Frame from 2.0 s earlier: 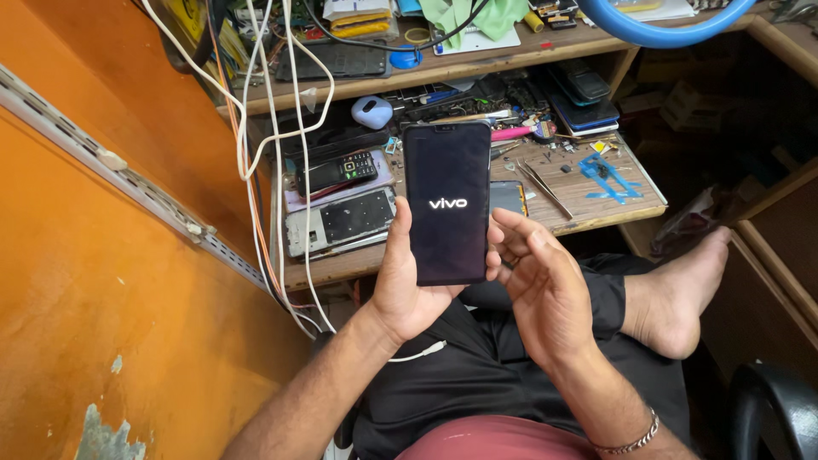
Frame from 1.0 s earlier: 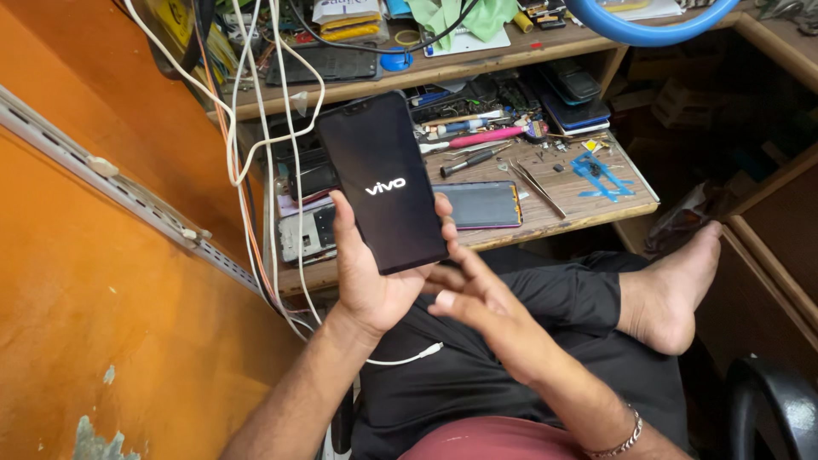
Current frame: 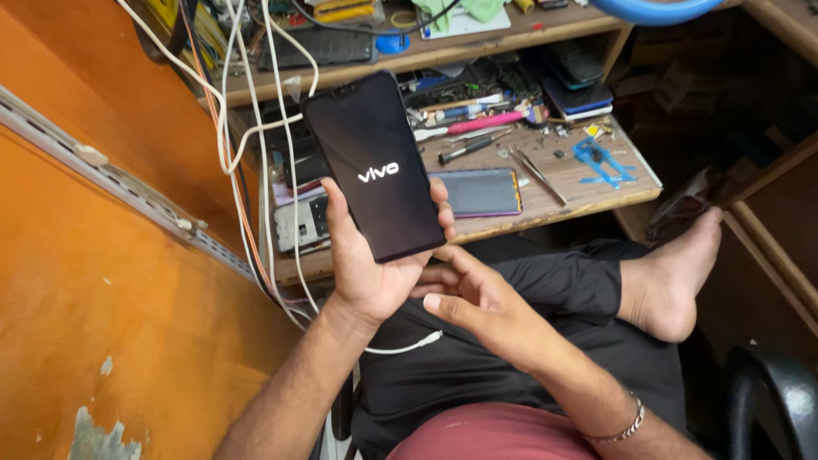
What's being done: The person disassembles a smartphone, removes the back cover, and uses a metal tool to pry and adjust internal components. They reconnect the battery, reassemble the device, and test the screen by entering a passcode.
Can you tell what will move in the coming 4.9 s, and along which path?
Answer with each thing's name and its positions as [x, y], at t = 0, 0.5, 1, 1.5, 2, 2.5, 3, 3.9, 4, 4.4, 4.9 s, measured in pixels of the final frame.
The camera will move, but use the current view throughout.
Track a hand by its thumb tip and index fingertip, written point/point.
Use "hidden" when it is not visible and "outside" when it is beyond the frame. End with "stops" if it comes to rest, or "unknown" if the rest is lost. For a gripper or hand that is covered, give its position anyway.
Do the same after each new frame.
black vivo smartphone: [377, 169] [373, 167] [393, 175] [395, 173] [397, 175] [407, 179] [423, 183] [411, 178] [413, 177] [415, 177] [387, 170]
left hand: [317, 180]/[419, 177] [319, 175]/[415, 171] [329, 185]/[444, 197] [332, 185]/[444, 196] [333, 185]/[443, 192] [345, 188]/[449, 191] [360, 186]/[458, 192] [353, 185]/[443, 185] [353, 185]/[446, 188] [353, 185]/[453, 193] [333, 180]/[427, 177]
right hand: [428, 300]/[411, 247] [427, 297]/[412, 247] [428, 294]/[413, 242] [428, 294]/[415, 244] [427, 292]/[414, 241] [447, 273]/[457, 202] [436, 300]/[434, 246] [449, 294]/[442, 273] [451, 295]/[444, 271] [446, 302]/[436, 273] [444, 315]/[437, 293]

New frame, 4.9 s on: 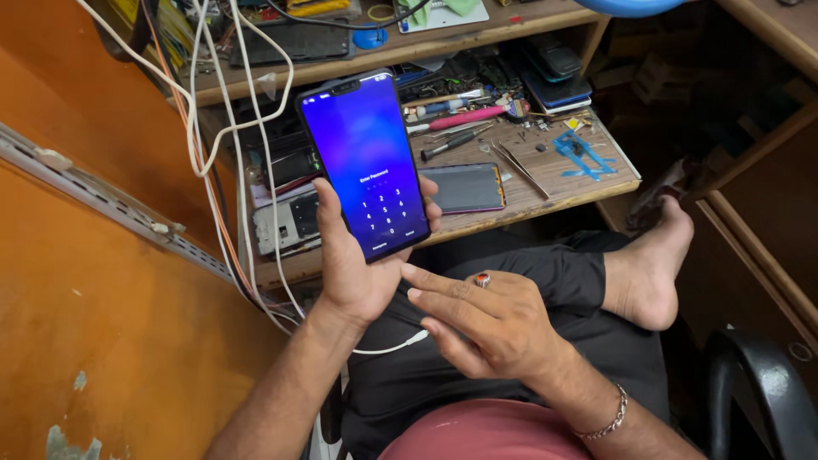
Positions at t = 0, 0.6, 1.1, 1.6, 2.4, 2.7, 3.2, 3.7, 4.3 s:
black vivo smartphone: [367, 170] [386, 177] [404, 185] [399, 180] [400, 181] [401, 181] [396, 179] [386, 178] [395, 181]
left hand: [311, 182]/[408, 176] [323, 187]/[426, 188] [337, 196]/[438, 193] [333, 191]/[432, 190] [332, 190]/[434, 194] [334, 192]/[437, 194] [331, 191]/[433, 190] [324, 188]/[428, 186] [331, 187]/[437, 193]
right hand: [430, 315]/[422, 294] [413, 324]/[410, 278] [410, 323]/[408, 268] [411, 322]/[412, 276] [416, 316]/[418, 278] [414, 316]/[416, 277] [492, 243]/[489, 227] [446, 261]/[430, 248] [439, 263]/[429, 249]

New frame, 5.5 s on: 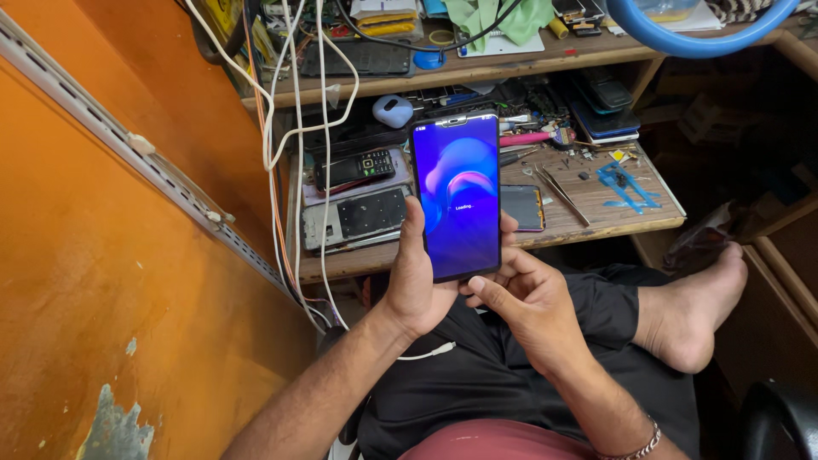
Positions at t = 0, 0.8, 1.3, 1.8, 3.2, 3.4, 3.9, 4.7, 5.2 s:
black vivo smartphone: [459, 198] [460, 198] [460, 200] [462, 203] [458, 214] [413, 193] [384, 227] [470, 204] [474, 191]
magenta phone back cover: [519, 207] [519, 207] [519, 207] [519, 207] [519, 207] [519, 207] [468, 186] [471, 116] [457, 111]
left hand: [397, 200]/[497, 217] [400, 200]/[497, 218] [395, 202]/[500, 222] [399, 203]/[504, 219] [476, 236]/[453, 173] [434, 220]/[414, 151] [404, 252]/[383, 183] [478, 206]/[468, 187] [482, 187]/[480, 181]
right hand: [475, 282]/[471, 265] [476, 282]/[472, 263] [479, 282]/[476, 264] [481, 286]/[478, 268] [529, 269]/[507, 228] [537, 236]/[539, 198] [459, 220]/[459, 204] [468, 176]/[463, 181] [462, 175]/[459, 182]

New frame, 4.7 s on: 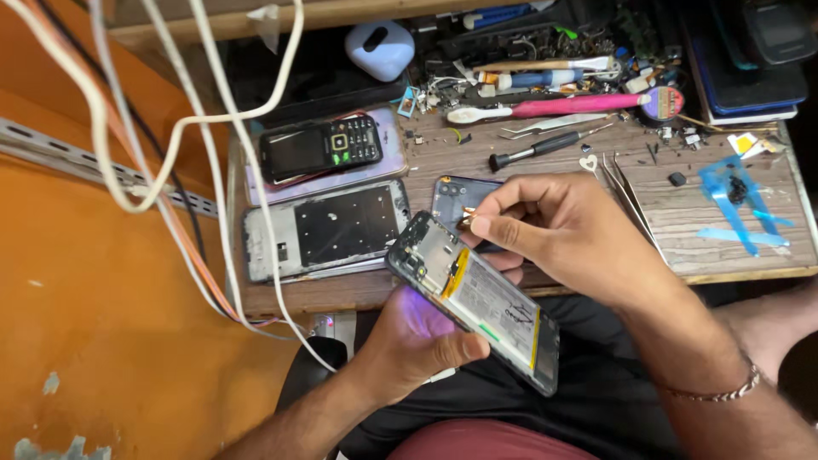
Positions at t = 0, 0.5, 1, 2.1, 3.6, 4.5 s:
black vivo smartphone: [476, 302] [488, 272] [484, 263] [470, 259] stops
magenta phone back cover: [492, 211] [469, 166] [437, 156] [400, 175] [385, 167] [409, 162]
left hand: [480, 346]/[485, 238] [497, 301]/[505, 230] [491, 283]/[501, 224] [477, 283]/[489, 219] [475, 286]/[492, 226] [476, 282]/[501, 226]
right hand: [488, 223]/[479, 226] [480, 211]/[473, 216] [482, 202]/[477, 204] [481, 203]/[477, 206] [485, 212]/[476, 208] [480, 204]/[487, 216]

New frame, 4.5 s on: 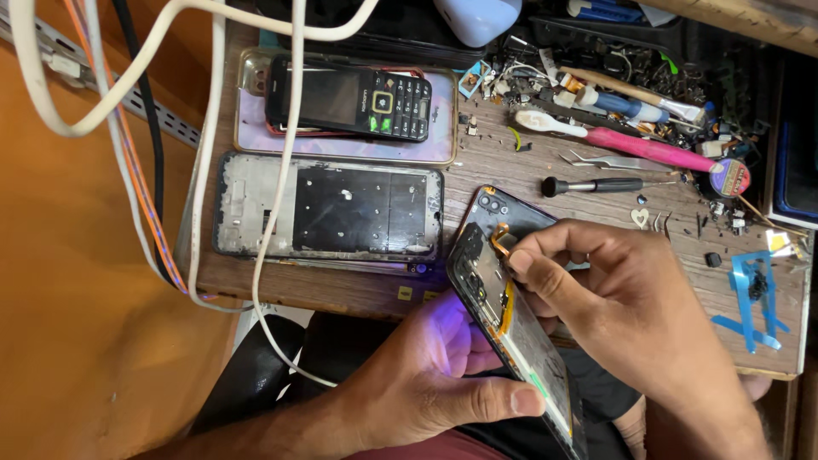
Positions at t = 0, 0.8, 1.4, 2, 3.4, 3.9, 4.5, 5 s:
black vivo smartphone: [516, 337] [515, 335] [518, 342] [516, 348] [529, 354] [527, 353] [524, 362] [528, 368]
magenta phone back cover: [543, 238] [545, 239] [552, 241] [561, 245] [555, 256] [564, 267] [554, 274] [589, 267]
left hand: [540, 402]/[550, 304] [541, 400]/[545, 294] [544, 411]/[551, 316] [520, 404]/[546, 328] [532, 399]/[537, 278] [531, 400]/[527, 273] [528, 392]/[525, 274] [550, 418]/[529, 279]
right hand: [524, 262]/[519, 272] [519, 268]/[517, 269] [539, 301]/[519, 272] [546, 277]/[524, 264] [526, 262]/[503, 279] [615, 250]/[619, 236] [586, 287]/[583, 280] [631, 298]/[626, 282]

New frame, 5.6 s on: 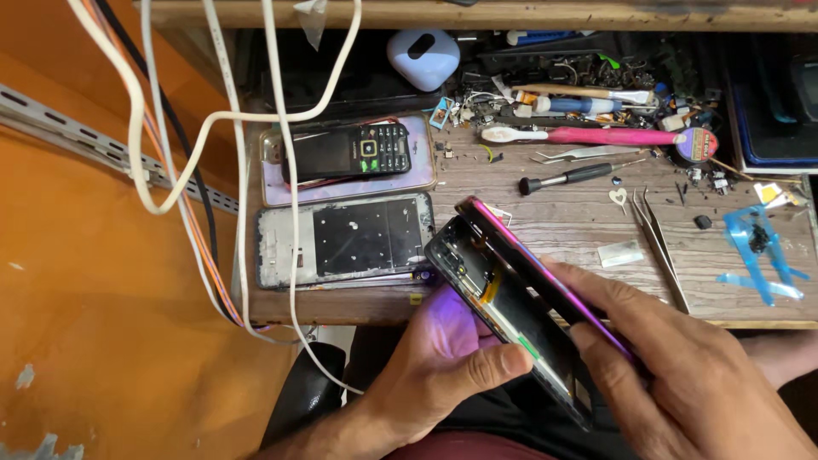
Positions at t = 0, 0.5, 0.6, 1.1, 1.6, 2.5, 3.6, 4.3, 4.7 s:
black vivo smartphone: [509, 319] [512, 341] [522, 352] outside outside hidden hidden hidden hidden
magenta phone back cover: [552, 284] [541, 310] [552, 312] outside outside hidden hidden hidden hidden
left hand: [520, 358]/[529, 284] [523, 391]/[545, 293] [531, 407]/[560, 298] outside unknown
right hand: [581, 343]/[566, 267] [572, 419]/[554, 305] [583, 432]/[570, 310] outside outside unknown

